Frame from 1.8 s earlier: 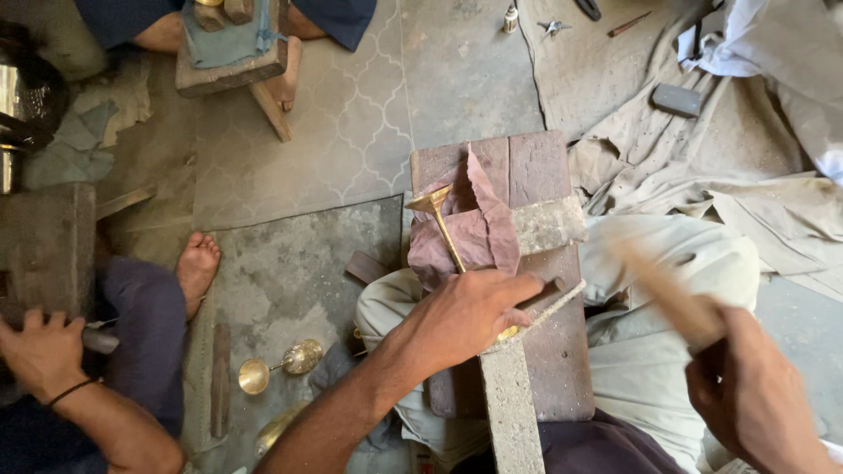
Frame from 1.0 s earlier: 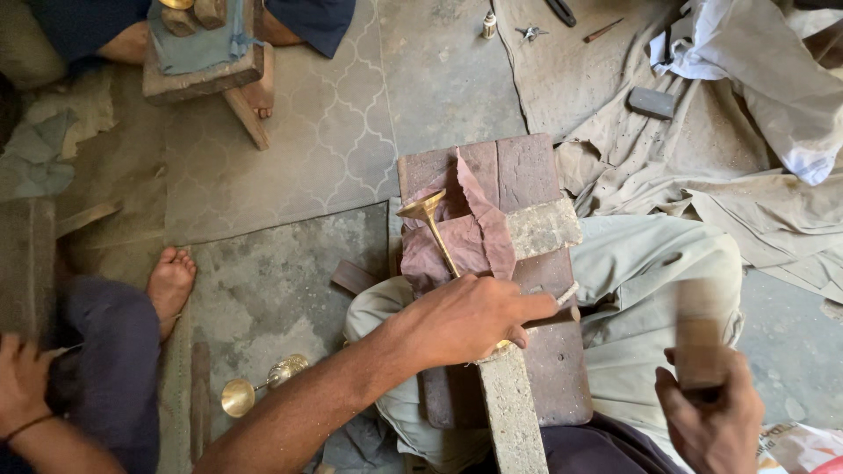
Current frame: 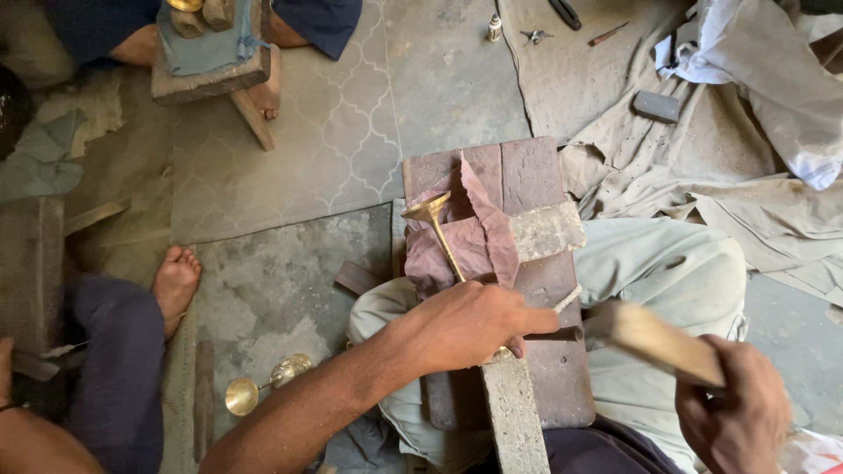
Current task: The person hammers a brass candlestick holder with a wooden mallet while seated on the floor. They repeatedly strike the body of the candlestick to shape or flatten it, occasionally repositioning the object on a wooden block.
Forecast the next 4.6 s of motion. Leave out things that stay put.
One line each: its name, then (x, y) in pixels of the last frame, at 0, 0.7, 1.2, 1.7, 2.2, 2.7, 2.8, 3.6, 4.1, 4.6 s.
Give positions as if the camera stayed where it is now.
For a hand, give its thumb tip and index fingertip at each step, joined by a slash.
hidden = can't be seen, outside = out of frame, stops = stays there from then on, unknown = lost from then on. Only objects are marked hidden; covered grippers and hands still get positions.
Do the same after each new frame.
wooden mallet stick: (672, 349) (670, 366) (668, 305) (589, 270) (617, 286) (680, 246) (681, 248) (652, 340) (750, 265) (651, 316)
small metal chisel: (558, 334) (542, 340) (457, 297) (465, 295) (473, 293) (515, 290) (520, 289) (542, 316) (520, 299) (538, 312)
left hand: (506, 334)/(539, 330) (504, 343)/(543, 329) (476, 318)/(466, 298) (495, 321)/(477, 303) (494, 314)/(479, 296) (521, 320)/(505, 292) (517, 318)/(508, 293) (510, 327)/(539, 311) (521, 332)/(511, 302) (518, 334)/(534, 308)
right hand: (686, 369)/(704, 351) (697, 376)/(695, 351) (714, 351)/(714, 304) (677, 277)/(649, 237) (687, 289)/(662, 250) (694, 290)/(706, 255) (686, 300)/(698, 259) (676, 362)/(678, 334) (670, 327)/(686, 295) (671, 346)/(675, 316)

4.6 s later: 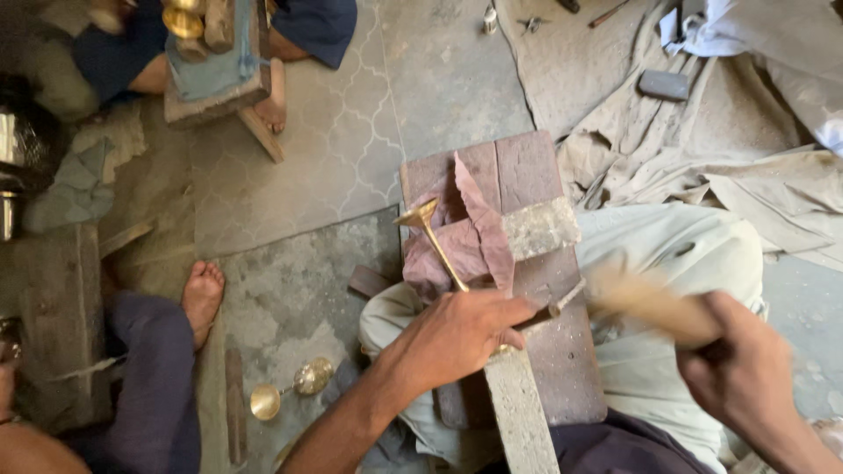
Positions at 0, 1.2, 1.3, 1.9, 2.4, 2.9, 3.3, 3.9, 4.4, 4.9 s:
wooden mallet stick: (665, 311) (737, 292) (679, 298) (666, 297) (661, 264) (629, 279) (526, 272) (529, 265) (594, 280) (609, 276)
small metal chisel: (537, 316) (535, 322) (522, 315) (521, 309) (492, 312) (477, 298) (391, 322) (443, 333) (453, 306) (462, 318)
left hand: (518, 338)/(533, 312) (506, 335)/(529, 315) (510, 333)/(522, 307) (523, 340)/(517, 310) (512, 336)/(495, 310) (512, 335)/(501, 313) (417, 324)/(405, 313) (472, 340)/(454, 319) (496, 337)/(482, 316) (494, 334)/(472, 313)
right hand: (687, 341)/(690, 310) (684, 314)/(695, 300) (693, 321)/(704, 294) (692, 314)/(692, 288) (713, 297)/(721, 251) (696, 291)/(683, 257) (528, 337)/(560, 304) (525, 327)/(537, 281) (654, 286)/(645, 245) (670, 270)/(650, 235)

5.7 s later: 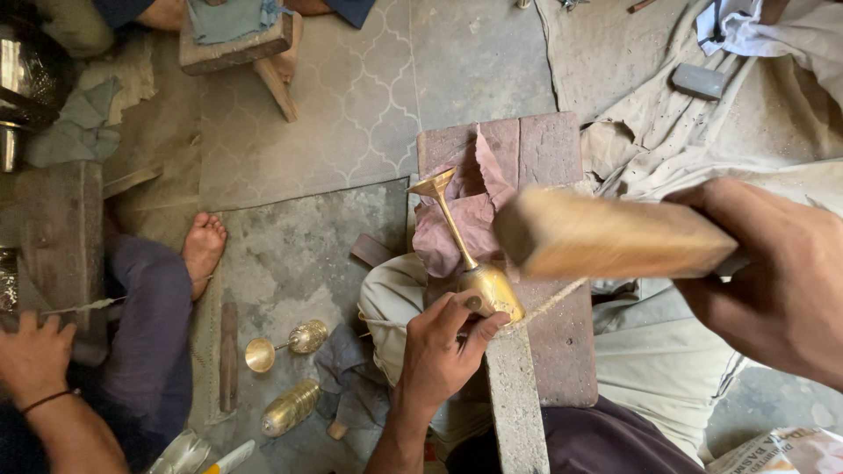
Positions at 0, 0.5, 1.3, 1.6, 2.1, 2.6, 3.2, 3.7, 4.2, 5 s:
wooden mallet stick: (626, 240) (611, 274) (523, 257) (518, 269) (538, 255) (657, 218) (607, 214) (730, 172) (677, 239) (695, 248)
small metal chisel: (472, 305) (454, 298) (429, 288) (438, 283) (439, 285) (466, 274) (487, 267) (519, 259) (526, 275) (513, 296)
left hand: (504, 319)/(486, 299) (503, 322)/(490, 301) (447, 299)/(441, 293) (456, 298)/(450, 293) (457, 301)/(451, 293) (492, 288)/(471, 265) (506, 286)/(487, 260) (519, 296)/(508, 260) (509, 296)/(523, 268) (515, 320)/(512, 285)
right hand: (669, 273)/(668, 215) (673, 270)/(661, 245) (539, 333)/(525, 283) (534, 347)/(523, 282) (538, 328)/(523, 282) (631, 302)/(668, 254) (664, 230)/(669, 174) (698, 265)/(706, 223) (710, 273)/(711, 243) (693, 280)/(690, 261)

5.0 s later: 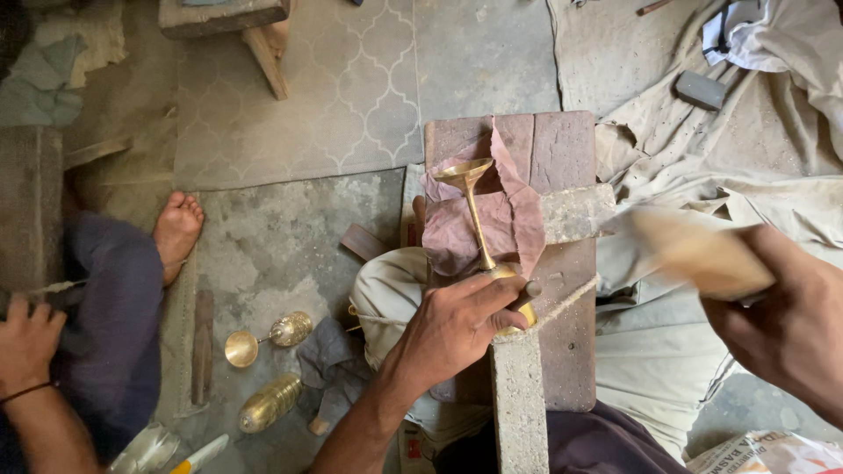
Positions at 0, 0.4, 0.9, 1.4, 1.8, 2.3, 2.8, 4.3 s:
wooden mallet stick: (705, 257) (650, 278) (631, 288) (567, 190) (578, 48) (505, 145) (551, 170) (615, 175)
small metal chisel: (526, 295) (511, 301) (446, 284) (441, 249) (441, 251) (450, 248) (473, 259) (497, 256)
left hand: (525, 320)/(526, 284) (523, 327)/(517, 302) (478, 286)/(472, 285) (465, 252)/(449, 239) (467, 250)/(454, 244) (479, 253)/(466, 251) (497, 262)/(489, 263) (524, 267)/(502, 252)
right hand: (700, 288)/(698, 269) (733, 277)/(719, 238) (723, 292)/(703, 242) (678, 205)/(657, 134) (456, 148)/(465, 125) (520, 116)/(508, 103) (628, 130)/(587, 96) (705, 185)/(682, 140)

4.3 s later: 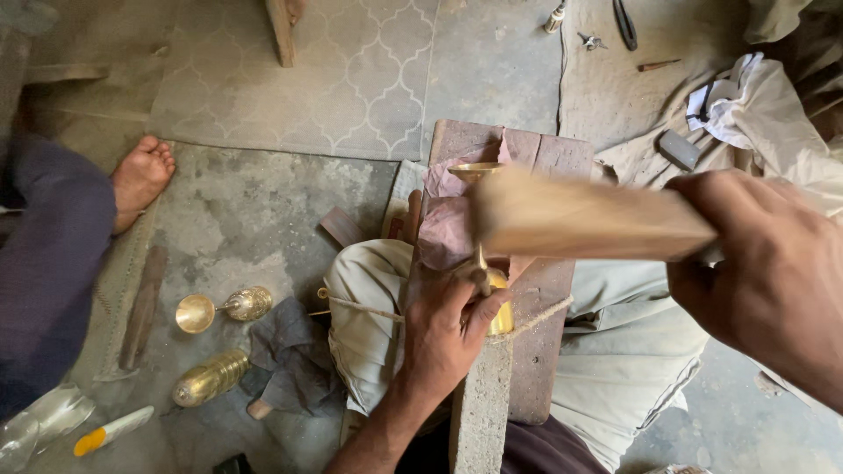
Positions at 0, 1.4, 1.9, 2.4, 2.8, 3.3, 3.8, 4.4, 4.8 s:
wooden mallet stick: (606, 221) (621, 254) (626, 259) (636, 265) (728, 282) (715, 311) (623, 206) (603, 261) (721, 232)
small metal chisel: (482, 279) (503, 290) (509, 294) (519, 300) (412, 277) (479, 268) (496, 270) (524, 284) (531, 284)
left hand: (507, 294)/(488, 275) (518, 304)/(496, 296) (521, 317)/(507, 286) (525, 325)/(513, 293) (441, 286)/(429, 284) (501, 291)/(486, 268) (516, 293)/(494, 263) (521, 308)/(518, 275) (512, 307)/(520, 284)
right hand: (684, 245)/(671, 200) (679, 262)/(680, 234) (686, 268)/(686, 237) (667, 284)/(677, 255) (671, 326)/(689, 314) (662, 358)/(684, 340) (658, 266)/(672, 218) (664, 283)/(670, 254) (672, 298)/(677, 270)

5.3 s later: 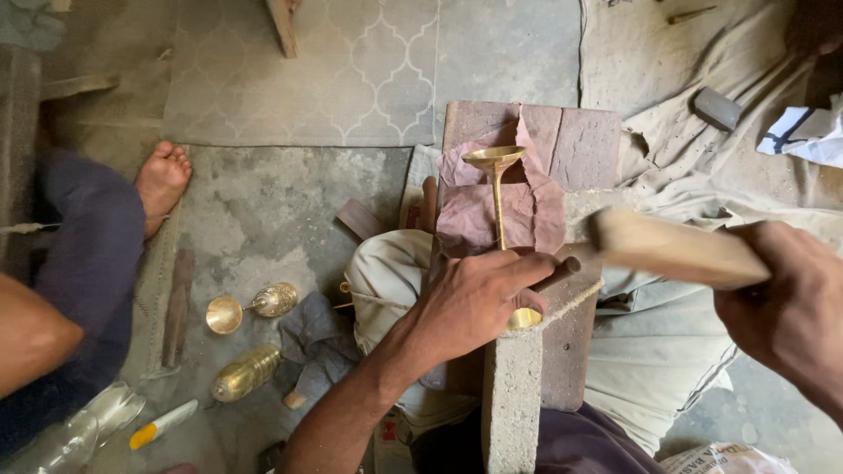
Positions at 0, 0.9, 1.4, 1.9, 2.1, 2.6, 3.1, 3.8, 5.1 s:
wooden mallet stick: (685, 250) (711, 267) (692, 314) (666, 341) (652, 355) (606, 403) (627, 330) (515, 159) (546, 231)
small metal chisel: (557, 274) (535, 291) (393, 326) (366, 341) (375, 345) (440, 320) (483, 252) (483, 239) (471, 275)
brass goblet-shaped candlestick holder: (501, 244) (501, 244) (501, 244) (505, 275) (507, 276) (497, 279) stops
left hand: (530, 289)/(550, 271) (524, 304)/(543, 279) (419, 325)/(406, 315) (389, 339)/(370, 327) (397, 345)/(380, 332) (462, 322)/(447, 306) (505, 274)/(489, 257) (510, 256)/(486, 249) (499, 282)/(484, 289)
right hand: (709, 269)/(716, 250) (763, 300)/(750, 262) (673, 373)/(710, 369) (507, 302)/(547, 253) (496, 287)/(538, 252) (546, 309)/(554, 252) (618, 361)/(631, 331) (625, 175)/(618, 123) (678, 238)/(635, 174)

